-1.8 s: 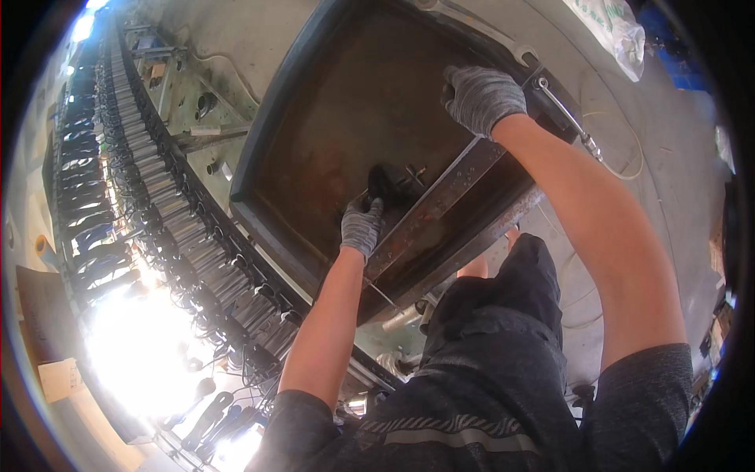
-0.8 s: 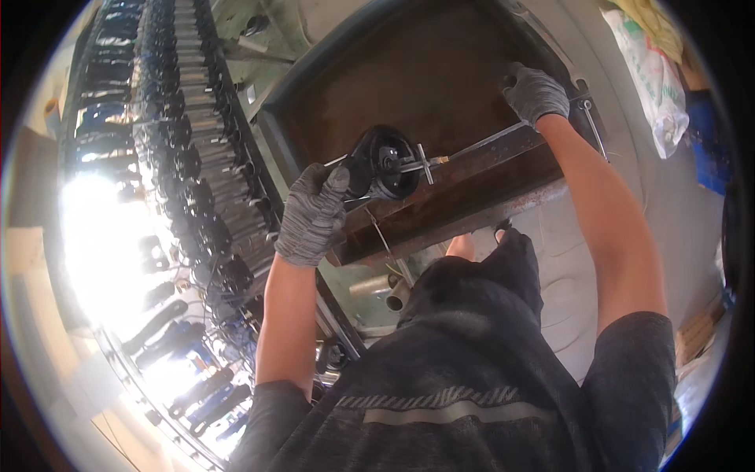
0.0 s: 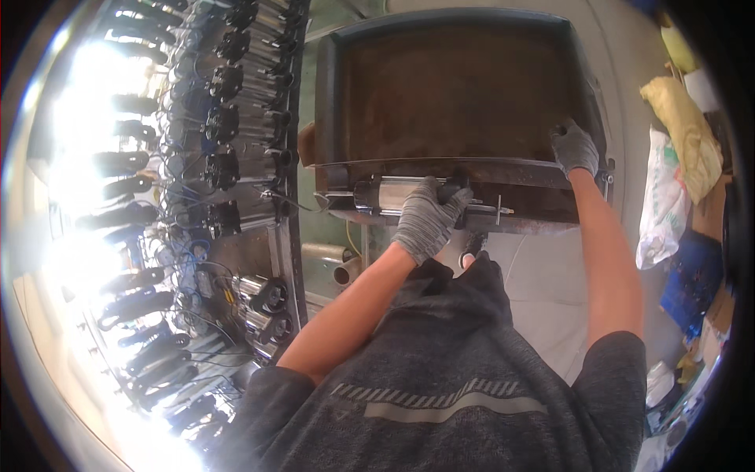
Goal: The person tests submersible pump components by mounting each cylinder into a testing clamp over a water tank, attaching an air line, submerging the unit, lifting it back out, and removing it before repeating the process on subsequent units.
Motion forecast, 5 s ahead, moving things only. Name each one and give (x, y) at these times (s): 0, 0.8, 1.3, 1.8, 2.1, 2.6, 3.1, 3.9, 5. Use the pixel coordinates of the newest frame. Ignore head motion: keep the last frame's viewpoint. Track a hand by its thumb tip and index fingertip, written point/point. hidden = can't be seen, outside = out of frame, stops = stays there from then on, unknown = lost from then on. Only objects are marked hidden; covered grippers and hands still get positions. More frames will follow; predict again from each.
steel submersible pump with black ends and cable: (407, 196) (406, 193) (415, 193) stops
left hand: (470, 196)/(450, 198) (341, 186)/(339, 181) (345, 175)/(349, 190) (354, 190)/(355, 175) (361, 177)/(360, 179) (355, 182)/(359, 182) (355, 183)/(357, 175) (336, 178)/(349, 179) (330, 171)/(340, 177)
right hand: (557, 129)/(563, 126) (438, 181)/(442, 171) (451, 171)/(457, 167) (453, 170)/(455, 167) (453, 168)/(458, 165) (452, 168)/(455, 165) (451, 168)/(455, 167) (452, 171)/(460, 169) (454, 167)/(462, 160)

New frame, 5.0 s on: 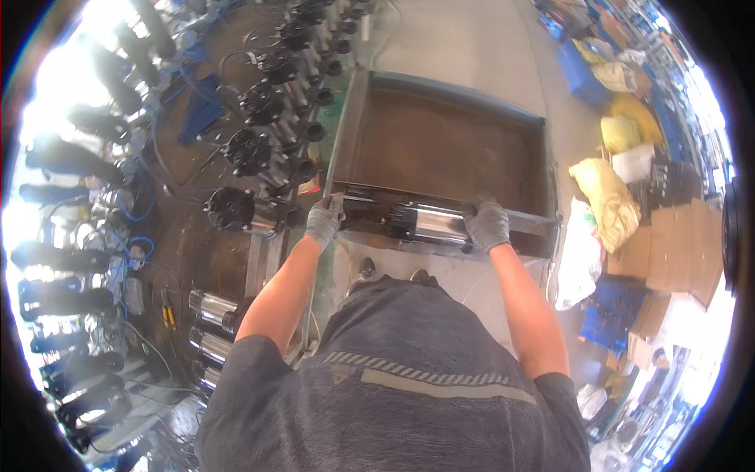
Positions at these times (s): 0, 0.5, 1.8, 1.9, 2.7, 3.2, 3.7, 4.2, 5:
steel submersible pump with black ends and cable: (436, 224) (437, 225) (441, 225) (442, 226) (439, 225) (439, 225) (439, 225) (444, 228) (489, 221)
left hand: (340, 193)/(344, 201) (350, 233)/(349, 213) (405, 230)/(400, 204) (405, 231)/(400, 204) (330, 184)/(329, 176) (382, 264)/(380, 255) (354, 266)/(349, 262) (364, 217)/(365, 232) (481, 235)/(470, 243)
right hand: (468, 207)/(471, 204) (488, 244)/(493, 241) (501, 223)/(489, 228) (501, 223)/(488, 228) (488, 233)/(483, 226) (493, 224)/(480, 219) (484, 234)/(481, 224) (550, 244)/(551, 240) (518, 246)/(520, 239)

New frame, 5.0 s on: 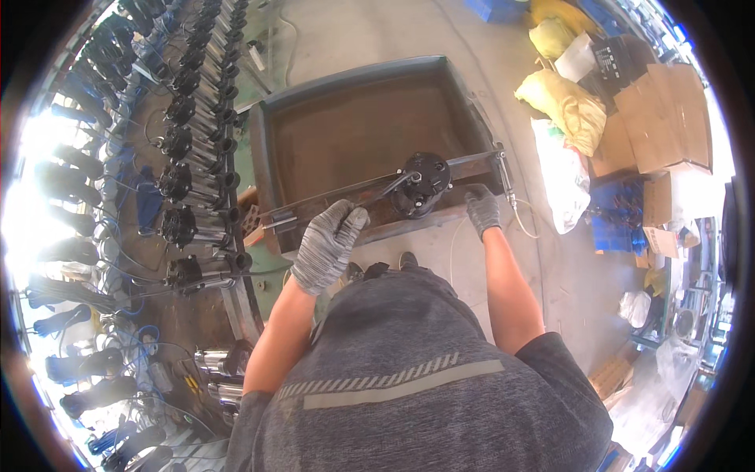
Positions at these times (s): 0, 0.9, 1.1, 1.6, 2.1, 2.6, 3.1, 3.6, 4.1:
steel submersible pump with black ends and cable: (421, 184) (367, 215) (356, 214) (418, 189) (419, 195) (414, 192) (260, 289) (206, 331) (212, 324)
left hand: (365, 212)/(365, 223) (257, 241)/(263, 247) (256, 244)/(265, 247) (339, 224)/(334, 226) (330, 243)/(324, 234) (265, 251)/(280, 246) (154, 343)/(158, 341) (145, 344)/(144, 344) (169, 300)/(173, 297)
right hand: (467, 194)/(468, 187) (406, 191)/(407, 180) (394, 193)/(396, 183) (445, 187)/(443, 181) (449, 193)/(448, 181) (455, 178)/(450, 171) (325, 236)/(319, 238) (230, 315)/(227, 313) (302, 249)/(302, 247)

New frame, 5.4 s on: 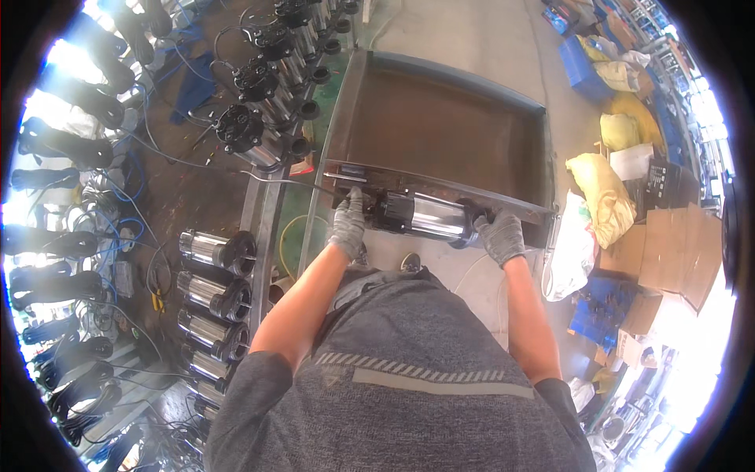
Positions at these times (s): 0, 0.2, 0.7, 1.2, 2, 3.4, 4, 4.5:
steel submersible pump with black ends and cable: (433, 217) (433, 210) (432, 209) (424, 205) stops
left hand: (356, 188)/(366, 198) (368, 188)/(371, 203) (393, 208)/(380, 195) (398, 213)/(378, 192) (400, 212)/(381, 196) (397, 209)/(381, 194) (395, 210)/(380, 194) (395, 204)/(386, 199)
right hand: (479, 218)/(480, 208) (476, 210)/(478, 199) (494, 220)/(497, 217) (535, 241)/(536, 242) (486, 221)/(481, 217) (481, 214)/(474, 215) (484, 211)/(474, 213) (489, 205)/(473, 223)

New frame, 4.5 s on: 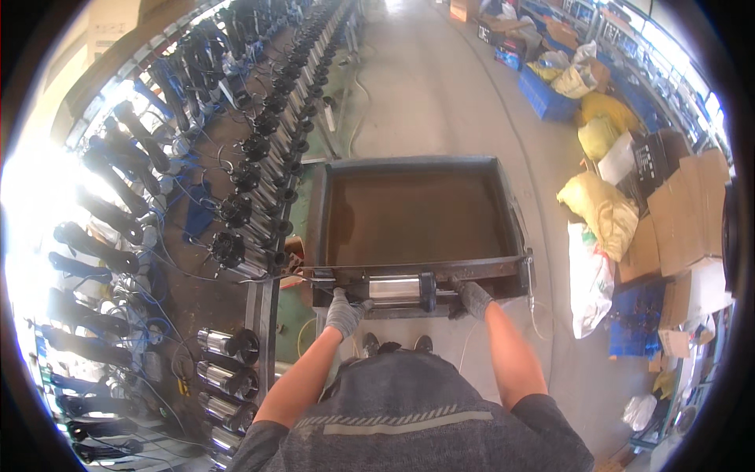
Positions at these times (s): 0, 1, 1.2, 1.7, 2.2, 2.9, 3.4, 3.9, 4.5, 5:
metal air chuck with hose: (531, 276) (531, 276) (531, 276) (531, 276) (531, 276) (531, 276) (531, 276) (531, 276) (528, 276) (492, 295)
left hand: (366, 294)/(361, 291) (375, 305)/(356, 290) (375, 302)/(355, 290) (375, 303)/(357, 292) (373, 301)/(356, 290) (371, 297)/(361, 293) (347, 289)/(358, 286) (362, 295)/(355, 285) (367, 303)/(351, 285) (365, 303)/(349, 287)
right hand: (454, 273)/(448, 293) (456, 288)/(450, 293) (453, 282)/(453, 297) (453, 294)/(452, 289) (449, 296)/(445, 287) (456, 303)/(456, 277) (445, 294)/(440, 281) (450, 298)/(444, 276) (522, 264)/(535, 261) (486, 282)/(487, 278)

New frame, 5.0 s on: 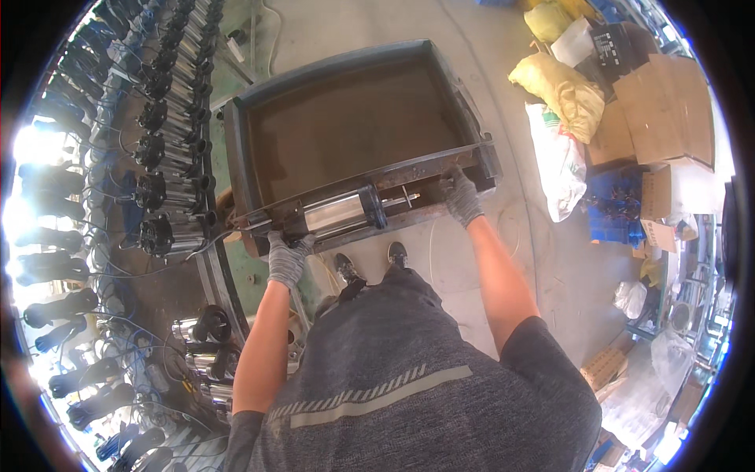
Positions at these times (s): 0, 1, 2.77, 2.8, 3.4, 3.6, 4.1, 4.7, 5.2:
metal air chuck with hose: (453, 195) (434, 225) (490, 157) (490, 156) (494, 155) (493, 166) (493, 166) hidden hidden
left hand: (312, 235)/(291, 223) (312, 237)/(292, 228) (304, 237)/(284, 221) (303, 237)/(284, 221) (309, 229)/(298, 221) (293, 228)/(282, 219) (250, 229)/(247, 222) (254, 231)/(258, 222) (258, 226)/(260, 219)
right hand: (444, 179)/(444, 174) (419, 182)/(414, 189) (484, 153)/(483, 143) (482, 152)/(483, 143) (480, 147)/(486, 137) (404, 164)/(405, 153) (358, 175)/(362, 170) (364, 170)/(370, 165) (367, 170)/(373, 165)

